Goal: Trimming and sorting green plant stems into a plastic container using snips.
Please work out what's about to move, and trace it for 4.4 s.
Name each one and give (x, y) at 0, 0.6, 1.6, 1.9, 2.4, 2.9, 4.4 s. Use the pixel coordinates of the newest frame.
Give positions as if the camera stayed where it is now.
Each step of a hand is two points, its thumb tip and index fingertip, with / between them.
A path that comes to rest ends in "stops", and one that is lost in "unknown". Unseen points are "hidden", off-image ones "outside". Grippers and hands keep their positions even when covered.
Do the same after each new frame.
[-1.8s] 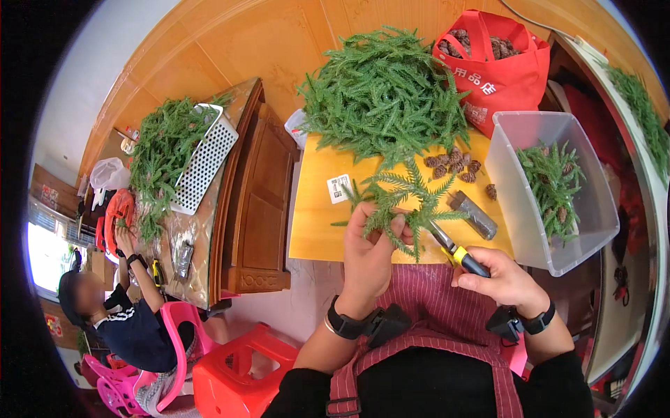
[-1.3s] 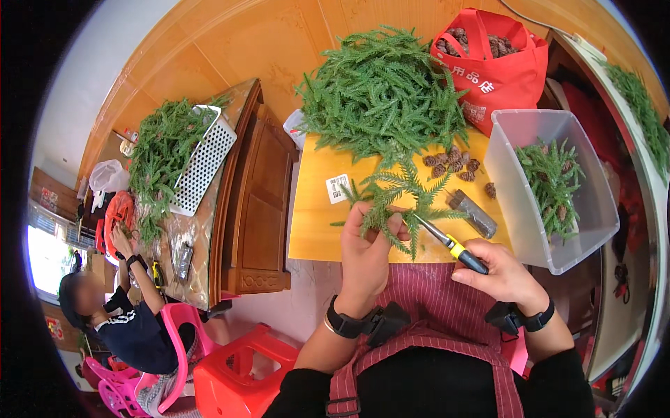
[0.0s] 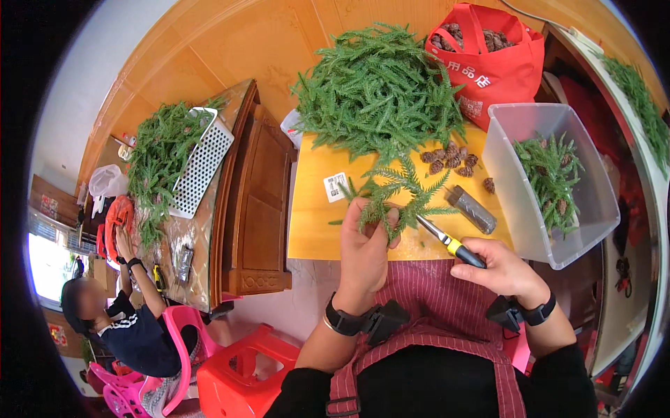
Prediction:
green artificial pine sprig ring: (401, 195) (400, 194) (397, 193) (408, 188) (409, 190) (407, 191) (421, 198)
left hand: (392, 216)/(381, 198) (388, 211)/(379, 203) (381, 211)/(380, 191) (403, 218)/(383, 187) (399, 222)/(403, 205) (396, 220)/(397, 202) (405, 227)/(408, 222)
right hand: (452, 273)/(469, 268) (448, 273)/(458, 271) (444, 268)/(463, 258) (453, 261)/(462, 262) (458, 268)/(460, 276) (457, 277)/(471, 273) (457, 275)/(477, 258)

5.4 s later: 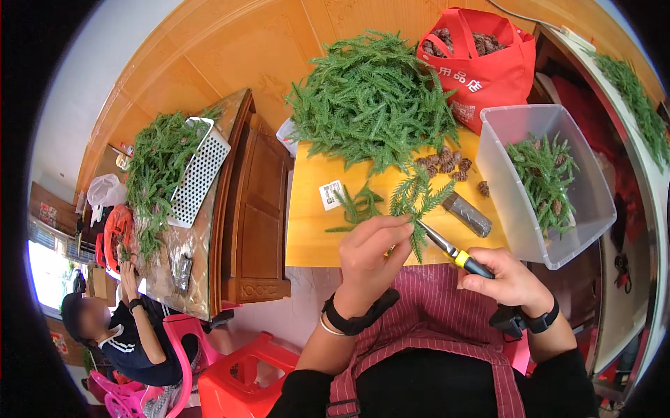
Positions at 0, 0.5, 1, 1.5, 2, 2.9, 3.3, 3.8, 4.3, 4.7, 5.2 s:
yellow and black needle-nose pliers: (457, 256) (458, 256) (454, 255) (454, 256) (447, 253) (447, 256) (448, 255) (442, 248) (442, 245) (447, 246) (457, 268)
green artificial pine sprig ring: (417, 204) (423, 207) (425, 209) (426, 208) (426, 206) (427, 208) (427, 206) (423, 203) (423, 203) (416, 214) (411, 243)
left hand: (403, 233)/(406, 229) (405, 234)/(407, 232) (405, 236)/(405, 229) (403, 234)/(403, 226) (401, 229)/(394, 224) (402, 225)/(398, 221) (405, 225)/(395, 218) (406, 224)/(398, 215) (405, 223)/(399, 210) (405, 235)/(401, 190) (399, 232)/(412, 208)
right hand: (460, 285)/(474, 277) (459, 282)/(468, 277) (453, 281)/(465, 277) (455, 282)/(461, 279) (446, 282)/(463, 275) (449, 281)/(449, 279) (450, 280)/(450, 279) (440, 277)/(455, 270) (439, 270)/(452, 267) (457, 261)/(448, 272) (472, 282)/(460, 294)

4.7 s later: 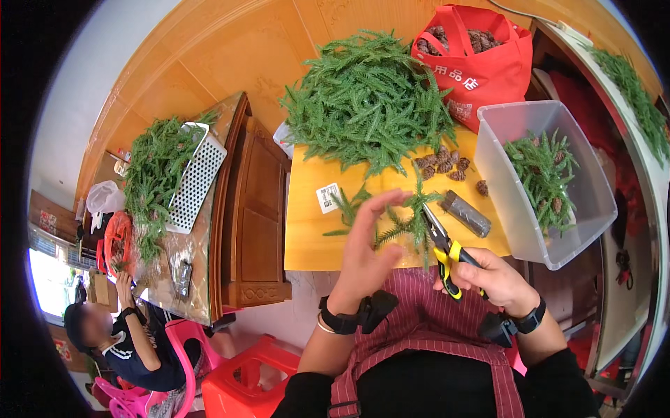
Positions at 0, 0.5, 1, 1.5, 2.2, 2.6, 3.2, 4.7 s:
yellow and black needle-nose pliers: (447, 249) (459, 271) (453, 264) (449, 256) (439, 250) (432, 238) (427, 230) (408, 207)
green artificial pine sprig ring: (415, 217) (414, 247) (394, 229) (400, 226) (400, 225) (399, 228) (398, 219) (384, 217)
left hand: (404, 239)/(399, 193) (398, 236)/(411, 211) (390, 221)/(387, 204) (389, 217)/(385, 206) (390, 226)/(387, 214) (395, 227)/(393, 215) (396, 218)/(394, 209) (369, 220)/(367, 205)
right hand: (457, 264)/(449, 275) (473, 285)/(461, 297) (461, 288)/(457, 288) (450, 279)/(455, 282) (441, 273)/(439, 283) (435, 261)/(434, 272) (430, 252)/(427, 265) (420, 238)/(424, 224)

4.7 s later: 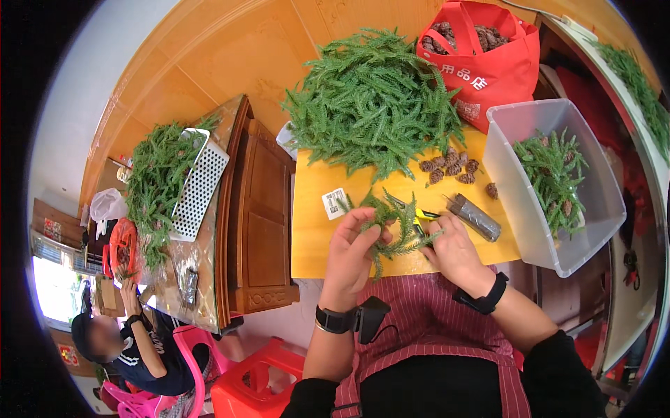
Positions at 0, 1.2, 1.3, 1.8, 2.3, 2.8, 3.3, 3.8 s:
green artificial pine sprig ring: (393, 230) (364, 212) stops
small brown pine cone: (426, 166) hidden hidden (423, 164) (409, 210) (429, 232) stops
left hand: (376, 229)/(374, 213) (365, 216)/(342, 193) (360, 217)/(340, 196) (399, 214)/(388, 190) (415, 226)/(404, 200) (437, 247)/(421, 215) (436, 242)/(420, 218) (418, 240)/(417, 221)
right hand: (428, 244)/(432, 230) (426, 130)/(430, 126) (422, 140)/(426, 133) (433, 174)/(434, 162) (463, 201)/(462, 178) (467, 211)/(468, 200) (462, 217)/(466, 210) (451, 229)/(458, 221)

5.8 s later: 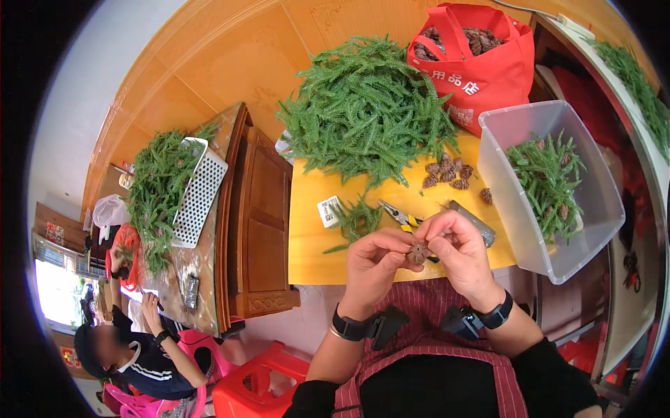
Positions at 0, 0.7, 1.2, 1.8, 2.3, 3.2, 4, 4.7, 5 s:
small brown pine cone: (417, 254) (409, 249) (415, 250) (417, 260) (418, 266) (419, 272) (414, 262) stops
short thin wire: (422, 243) (405, 238) (410, 233) (416, 252) (414, 260) (424, 265) (423, 257) (425, 250) (425, 251)
left hand: (396, 257)/(402, 248) (402, 248)/(404, 237) (412, 259)/(411, 235) (416, 265)/(417, 249) (420, 272)/(414, 251) (421, 280)/(419, 258) (421, 270)/(417, 249) (425, 261)/(420, 241) (425, 265)/(418, 248)
right hand: (429, 243)/(430, 238) (421, 253)/(424, 249) (427, 252)/(435, 245) (429, 269)/(425, 251) (432, 271)/(429, 260) (434, 270)/(437, 266) (431, 264)/(432, 257) (435, 247)/(436, 243) (429, 256)/(435, 252)

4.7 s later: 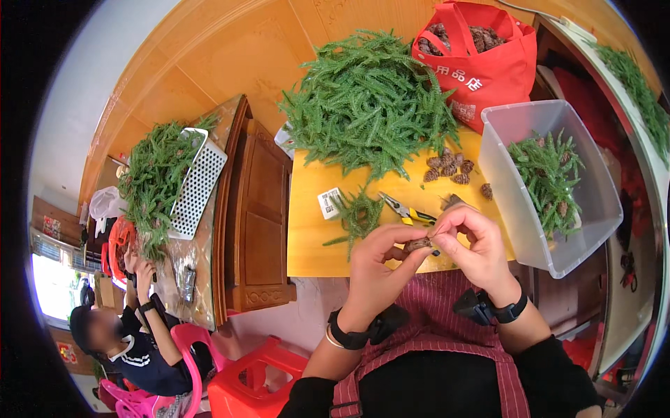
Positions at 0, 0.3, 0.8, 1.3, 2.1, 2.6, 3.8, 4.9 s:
yellow and black needle-nose pliers: (409, 215) (409, 215) (409, 215) (409, 215) (409, 215) (409, 215) (424, 229) (451, 258)
small brown pine cone: (417, 246) (418, 248) (420, 250) (418, 248) (420, 244) (423, 243) (393, 249) (392, 247)
short thin wire: (428, 240) (428, 241) (428, 242) (428, 240) (424, 232) (425, 236) (396, 238) (391, 232)
left hand: (428, 252)/(423, 231) (428, 256)/(421, 238) (429, 259)/(422, 241) (424, 257)/(420, 236) (415, 237)/(417, 231) (413, 231)/(414, 228) (389, 250)/(397, 232) (389, 252)/(391, 234)
right hand: (438, 238)/(439, 234) (431, 246)/(438, 242) (435, 244)/(444, 240) (435, 244)/(442, 240) (433, 239)/(437, 234) (433, 235)/(434, 231) (436, 244)/(444, 243) (458, 280)/(478, 270)

